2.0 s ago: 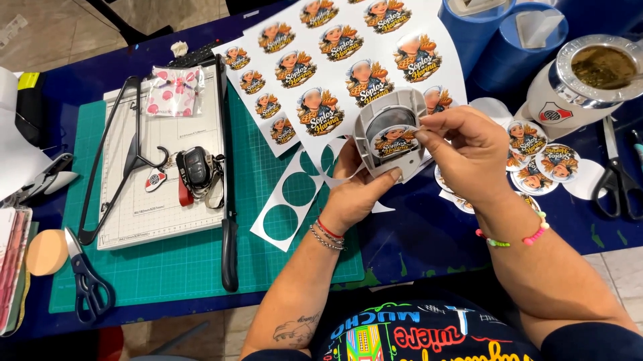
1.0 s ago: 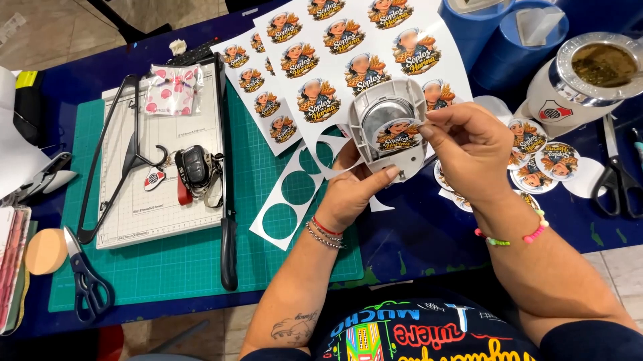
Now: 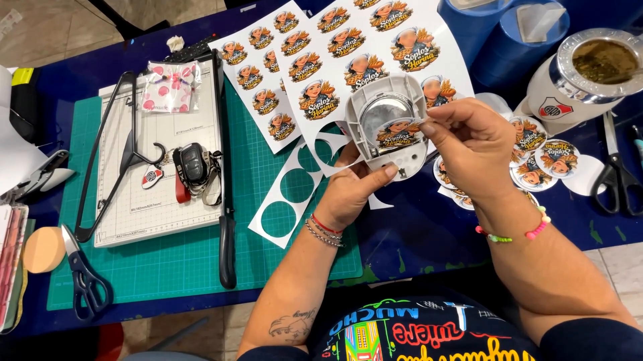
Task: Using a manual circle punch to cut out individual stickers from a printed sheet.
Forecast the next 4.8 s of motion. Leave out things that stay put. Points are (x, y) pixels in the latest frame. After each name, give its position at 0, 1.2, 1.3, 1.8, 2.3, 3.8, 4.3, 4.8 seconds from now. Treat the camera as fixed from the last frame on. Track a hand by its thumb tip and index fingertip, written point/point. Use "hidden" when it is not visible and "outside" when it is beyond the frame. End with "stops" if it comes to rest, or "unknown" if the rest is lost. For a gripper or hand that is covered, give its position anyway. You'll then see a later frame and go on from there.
grey circle punch: (389, 127) (389, 127) (390, 126) (394, 133) (365, 118) (391, 116) (399, 99) (390, 133)
printed sticker sheet with punched holes: (364, 62) (362, 62) (361, 61) (365, 61) (323, 66) (291, 25) (301, 67) (298, 120)
round cut-out logo sticker: (400, 133) (402, 133) (402, 132) (418, 114) (461, 157) (482, 184) stops
left hand: (397, 166)/(381, 131) (395, 173)/(373, 129) (395, 173)/(373, 128) (400, 175)/(386, 136) (380, 157)/(362, 122) (401, 160)/(377, 118) (380, 167)/(381, 168) (362, 150)/(337, 168)
right hand: (421, 125)/(432, 114) (423, 123)/(434, 110) (423, 123)/(434, 110) (443, 105)/(452, 96) (483, 143)/(484, 136) (379, 119)/(385, 111) (394, 102)/(411, 83) (368, 144)/(401, 100)

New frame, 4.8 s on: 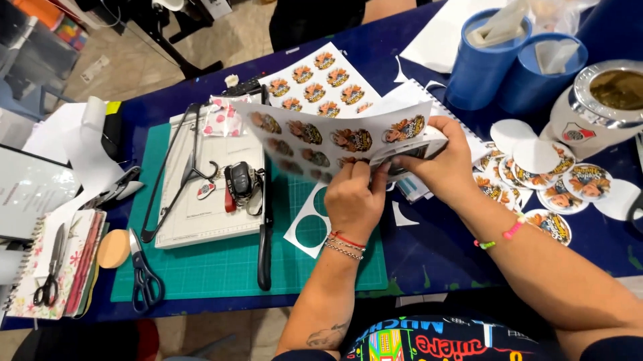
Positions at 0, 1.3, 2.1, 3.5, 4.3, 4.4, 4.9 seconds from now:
grey circle punch: (414, 150) (421, 137) (410, 122) (421, 122) (409, 153) (406, 154) (403, 160)
printed sticker sheet with punched holes: (332, 138) (327, 144) (297, 116) (310, 49) (285, 92) (281, 94) (310, 99)
left hand: (387, 164)/(364, 179) (343, 203)/(337, 202) (323, 183)/(315, 163) (319, 116)/(287, 106) (263, 160)/(226, 154) (263, 161)/(226, 154) (275, 160)/(240, 149)
right hand: (394, 160)/(424, 122) (415, 130)/(416, 124) (434, 125)/(413, 126) (420, 151)/(408, 125) (391, 178)/(405, 145) stops

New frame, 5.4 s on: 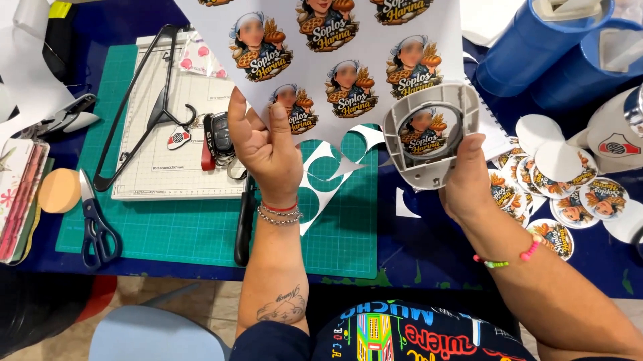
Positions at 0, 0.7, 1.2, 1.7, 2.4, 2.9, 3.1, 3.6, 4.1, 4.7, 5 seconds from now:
right hand: (482, 129)/(429, 109) (481, 136)/(432, 110) (489, 122)/(422, 113) (482, 123)/(420, 114) (477, 129)/(422, 118) (475, 130)/(427, 119) (475, 129)/(427, 118) (475, 127)/(429, 120) (477, 125)/(427, 123) stops

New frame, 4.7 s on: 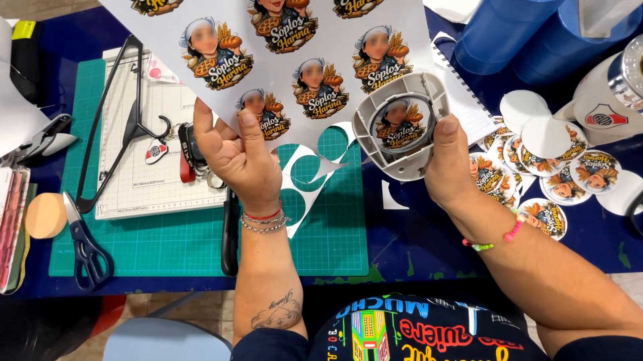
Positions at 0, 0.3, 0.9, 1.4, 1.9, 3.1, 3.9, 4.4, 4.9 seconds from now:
grey circle punch: (401, 125) (402, 125) (401, 126) (401, 126) (413, 123) (399, 133) (407, 132) (413, 143) (426, 151)
printed sticker sheet with punched holes: (293, 45) (294, 45) (294, 45) (293, 45) (323, 48) (354, 59) (347, 60) (341, 78) (343, 101)
left hand: (244, 115)/(195, 96) (245, 113)/(196, 95) (244, 114)/(195, 96) (243, 113)/(194, 96) (215, 119)/(216, 87) (423, 166)/(400, 122) (390, 146)/(408, 141) (376, 153)/(385, 133) (435, 178)/(437, 159)
right hand: (448, 115)/(401, 115) (445, 115)/(398, 114) (449, 109)/(404, 115) (450, 109)/(405, 119) (465, 112)/(418, 112) (485, 120)/(396, 104) (505, 98)/(420, 114) (498, 106)/(424, 136) (504, 112)/(426, 86)

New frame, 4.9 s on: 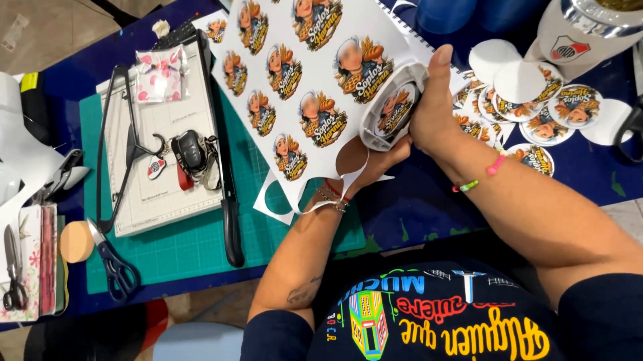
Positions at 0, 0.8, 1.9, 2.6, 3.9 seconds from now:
grey circle punch: (394, 106) (358, 98) (385, 129) (377, 127) (370, 123)
printed sticker sheet with punched holes: (306, 75) (293, 64) (341, 55) (356, 45) (360, 42)
left hand: (411, 132)/(409, 113) (391, 124)/(385, 105) (375, 161)/(360, 95) (371, 161)/(345, 77) (363, 161)/(340, 84)
right hand: (446, 49)/(381, 45) (413, 78)/(375, 73) (397, 48)/(394, 75) (413, 38)/(385, 62) (420, 47)/(387, 35)

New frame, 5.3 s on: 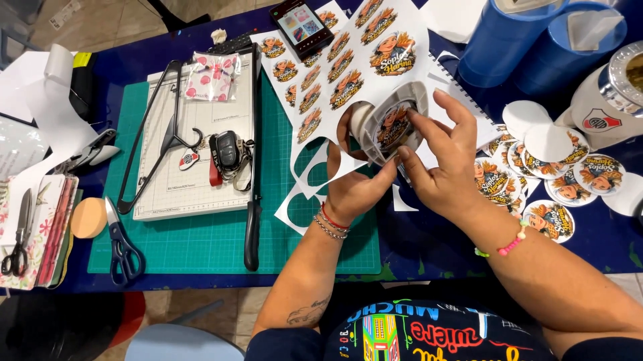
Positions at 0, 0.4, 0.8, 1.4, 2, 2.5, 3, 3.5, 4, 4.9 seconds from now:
grey circle punch: (392, 125) (395, 124) (376, 115) (383, 121) (388, 125) (393, 131) (394, 130) (396, 130) (400, 127) (406, 134)
printed sticker sheet with punched holes: (357, 70) (362, 69) (349, 74) (352, 84) (351, 85) (357, 85) (359, 85) (363, 79) (367, 75) (394, 76)
left hand: (399, 151)/(359, 112) (404, 150)/(359, 117) (387, 150)/(332, 106) (392, 156)/(340, 104) (393, 162)/(354, 104) (398, 166)/(357, 105) (397, 164)/(361, 106) (398, 164)/(362, 107) (400, 163)/(363, 106) (410, 171)/(367, 110)
right hand: (401, 147)/(413, 113) (401, 149)/(417, 111) (466, 106)/(481, 81) (507, 210)/(508, 193) (484, 197)/(491, 182) (463, 174)/(469, 168) (460, 176)/(472, 177) (456, 173)/(463, 178) (450, 135)/(463, 129) (415, 166)/(420, 172)

